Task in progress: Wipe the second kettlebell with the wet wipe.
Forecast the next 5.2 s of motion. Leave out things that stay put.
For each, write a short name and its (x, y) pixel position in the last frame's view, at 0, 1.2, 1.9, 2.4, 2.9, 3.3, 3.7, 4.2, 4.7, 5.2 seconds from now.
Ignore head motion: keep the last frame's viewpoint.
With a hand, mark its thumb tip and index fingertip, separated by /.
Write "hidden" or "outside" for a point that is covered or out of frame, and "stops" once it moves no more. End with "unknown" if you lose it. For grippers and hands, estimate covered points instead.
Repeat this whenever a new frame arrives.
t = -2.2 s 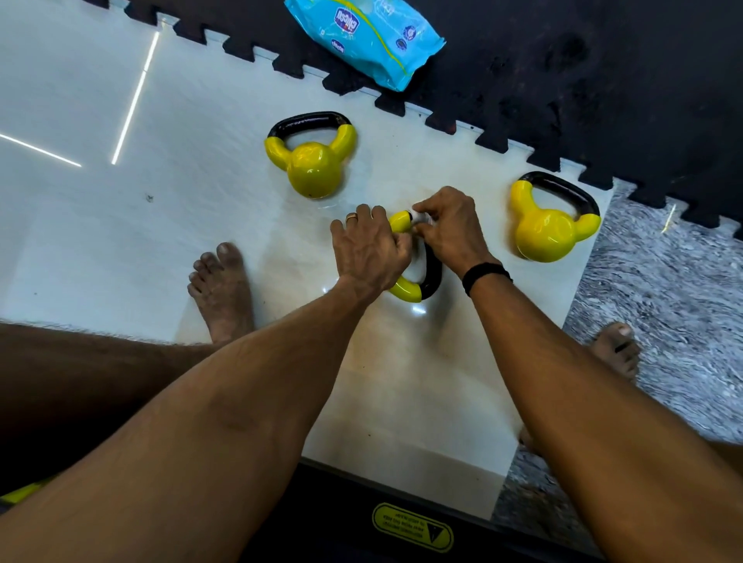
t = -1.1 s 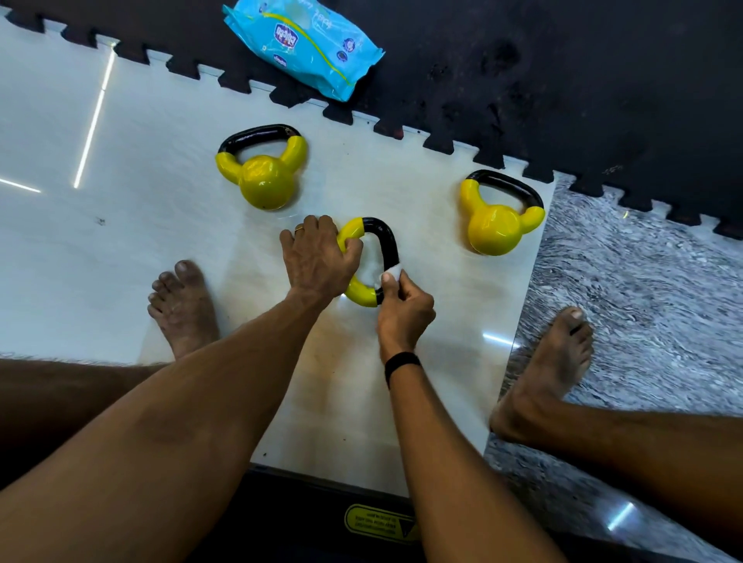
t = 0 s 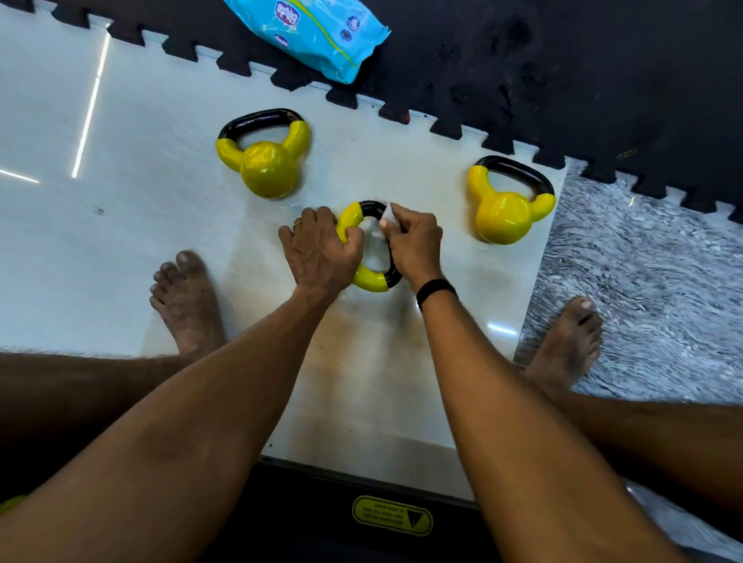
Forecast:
yellow kettlebell with black handle: (346, 245) (419, 208) (417, 246) (420, 247) (431, 250) (433, 245) (434, 243) stops
white wet wipe: (388, 215) (394, 230) (373, 276) (383, 284) (378, 292) (387, 290) (396, 288) (408, 285) (425, 283) (402, 281)
left hand: (348, 225)/(330, 230) (381, 176)/(380, 178) (422, 251)/(416, 204) (424, 249)/(406, 203) (438, 252)/(424, 209) (425, 262)/(433, 219) (426, 254)/(436, 214) (430, 255)/(439, 217) (432, 253)/(439, 210) (432, 248)/(438, 209)
right hand: (384, 224)/(381, 228) (391, 255)/(395, 242) (367, 285)/(378, 282) (380, 286)/(395, 283) (380, 290)/(392, 281) (381, 285)/(390, 278) (384, 281)/(387, 276) (437, 281)/(430, 272) (451, 276)/(443, 272) (422, 289)/(421, 281)

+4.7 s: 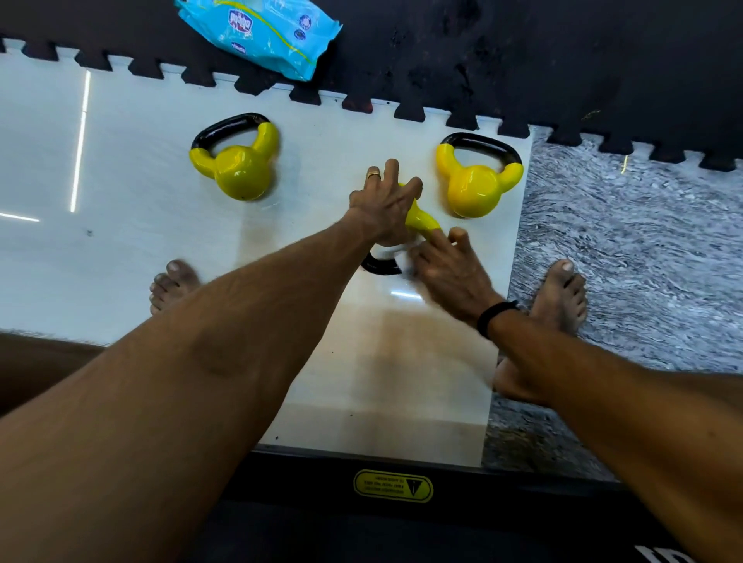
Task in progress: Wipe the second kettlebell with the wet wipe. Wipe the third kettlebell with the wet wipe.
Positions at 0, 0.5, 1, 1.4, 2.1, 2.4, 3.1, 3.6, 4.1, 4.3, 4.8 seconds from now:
yellow kettlebell with black handle: (407, 221) (409, 220) (407, 219) (410, 218) (410, 217) (411, 214) (411, 213) (364, 192) (293, 161) stops
yellow kettlebell with black handle: (475, 180) (475, 180) (475, 180) (475, 180) (475, 180) (475, 180) (475, 180) (478, 175) (474, 177) (469, 187) (351, 263)
white wet wipe: (405, 263) (383, 264) (441, 238) hidden hidden hidden (414, 245) (443, 198) (430, 185) (436, 185) (389, 219)
left hand: (408, 234)/(410, 192) (408, 230)/(409, 191) (409, 231)/(410, 190) (413, 229)/(408, 187) (415, 224)/(407, 183) (414, 222)/(407, 184) (412, 218)/(408, 182) (376, 189)/(349, 156) (360, 172)/(340, 153) (378, 202)/(371, 196) (364, 197)/(349, 216)
right hand: (429, 254)/(421, 252) (403, 270)/(401, 262) (437, 263)/(445, 233) (423, 230)/(434, 220) (353, 278)/(385, 250) (375, 284)/(386, 253) (423, 267)/(413, 247) (460, 201)/(455, 200) (442, 190)/(447, 187) (450, 192)/(454, 189) (409, 219)/(406, 225)

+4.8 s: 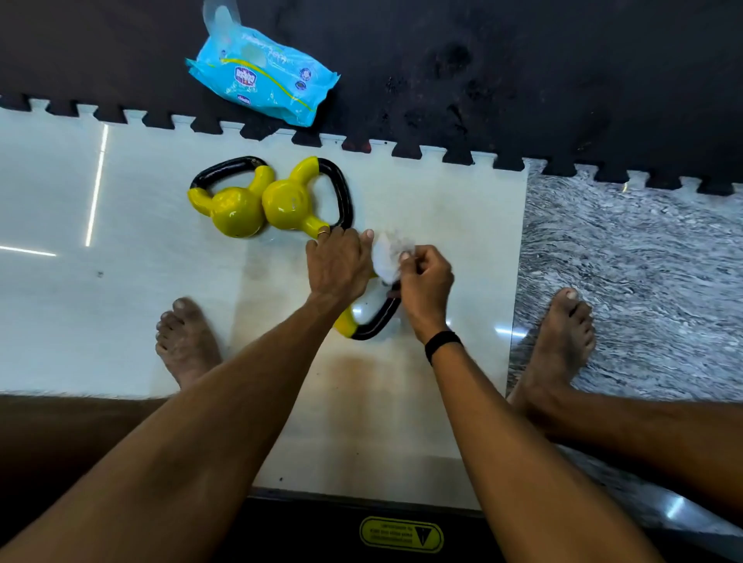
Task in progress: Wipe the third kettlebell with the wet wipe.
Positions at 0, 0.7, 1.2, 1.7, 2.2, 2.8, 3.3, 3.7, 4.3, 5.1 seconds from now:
yellow kettlebell with black handle: (354, 296) (341, 278) stops
white wet wipe: (390, 254) (379, 250) (364, 244) (373, 251) (355, 234) (387, 292) (391, 289) (370, 241) (370, 255) (370, 275)
left hand: (365, 233)/(351, 251) (288, 239)/(297, 259) (287, 239)/(300, 259) (284, 244)/(296, 262) (287, 238)/(301, 255) (283, 242)/(300, 260) (284, 240)/(300, 258) stops
right hand: (409, 253)/(406, 259) (390, 256)/(390, 257) (370, 258)/(373, 237) (378, 257)/(386, 264) (369, 243)/(372, 246) (371, 294)/(380, 310) (378, 298)/(384, 311) (375, 254)/(371, 255) (367, 199)/(362, 249) (411, 209)/(373, 253)

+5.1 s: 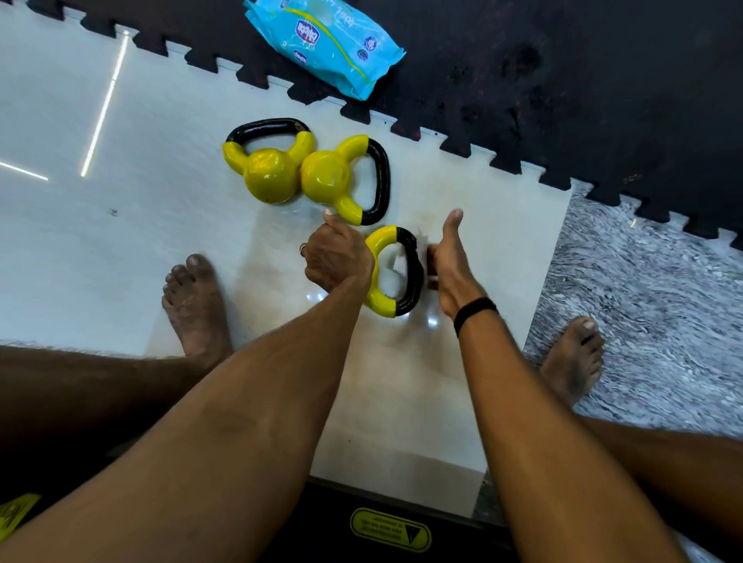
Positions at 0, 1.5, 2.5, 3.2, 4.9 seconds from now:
white wet wipe: (398, 267) (397, 278) (402, 285) (398, 282) (406, 280)
left hand: (323, 210)/(333, 234) (334, 206)/(339, 231) (351, 207)/(354, 238) (348, 203)/(349, 232) unknown
right hand: (456, 208)/(405, 245) (383, 330)/(399, 303) (420, 312)/(410, 274) (434, 304)/(416, 285) (422, 276)/(421, 290)

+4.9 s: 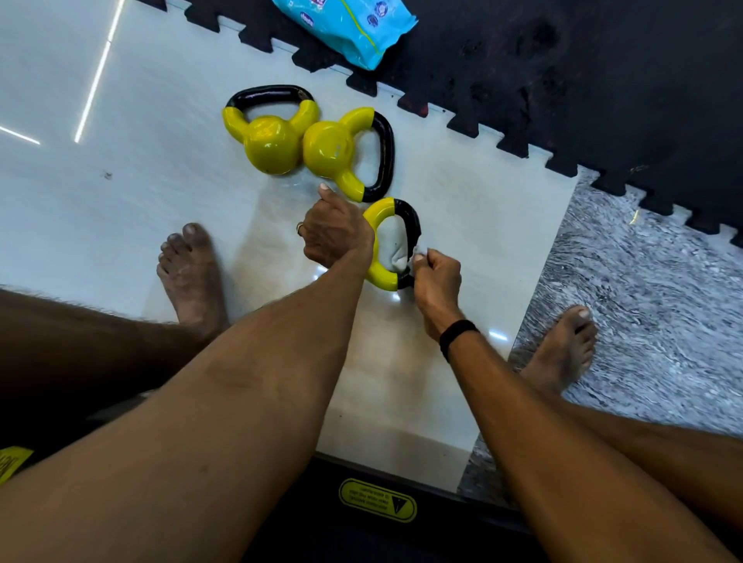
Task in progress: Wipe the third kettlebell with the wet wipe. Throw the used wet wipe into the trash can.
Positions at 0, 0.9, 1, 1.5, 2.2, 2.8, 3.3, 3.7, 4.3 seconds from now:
yellow kettlebell with black handle: hidden hidden (369, 239) (368, 236) (368, 237) (488, 193) (494, 202) stops
white wet wipe: (405, 260) (411, 265) (413, 255) (393, 203) (407, 209) (490, 128) outside hidden hidden
right hand: (421, 257)/(419, 271) (402, 263)/(409, 273) (410, 256)/(418, 262) (400, 212)/(403, 208) (405, 218)/(421, 211) (508, 124)/(498, 127) unknown

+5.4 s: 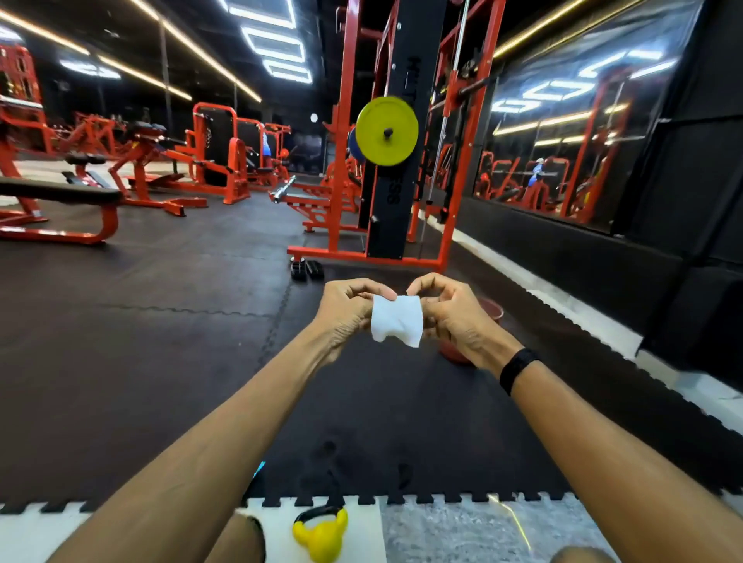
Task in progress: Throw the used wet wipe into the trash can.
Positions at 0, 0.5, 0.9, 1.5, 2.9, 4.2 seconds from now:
white wet wipe: (397, 319) (370, 414) (365, 400) (364, 402) (420, 211) outside
left hand: (377, 313)/(392, 302) (357, 391)/(370, 394) (368, 389)/(365, 384) (360, 401)/(360, 395) (420, 203)/(421, 207) outside
right hand: (410, 307)/(408, 298) (380, 401)/(378, 400) (381, 386)/(375, 386) (367, 397)/(370, 396) (431, 205)/(427, 209) outside

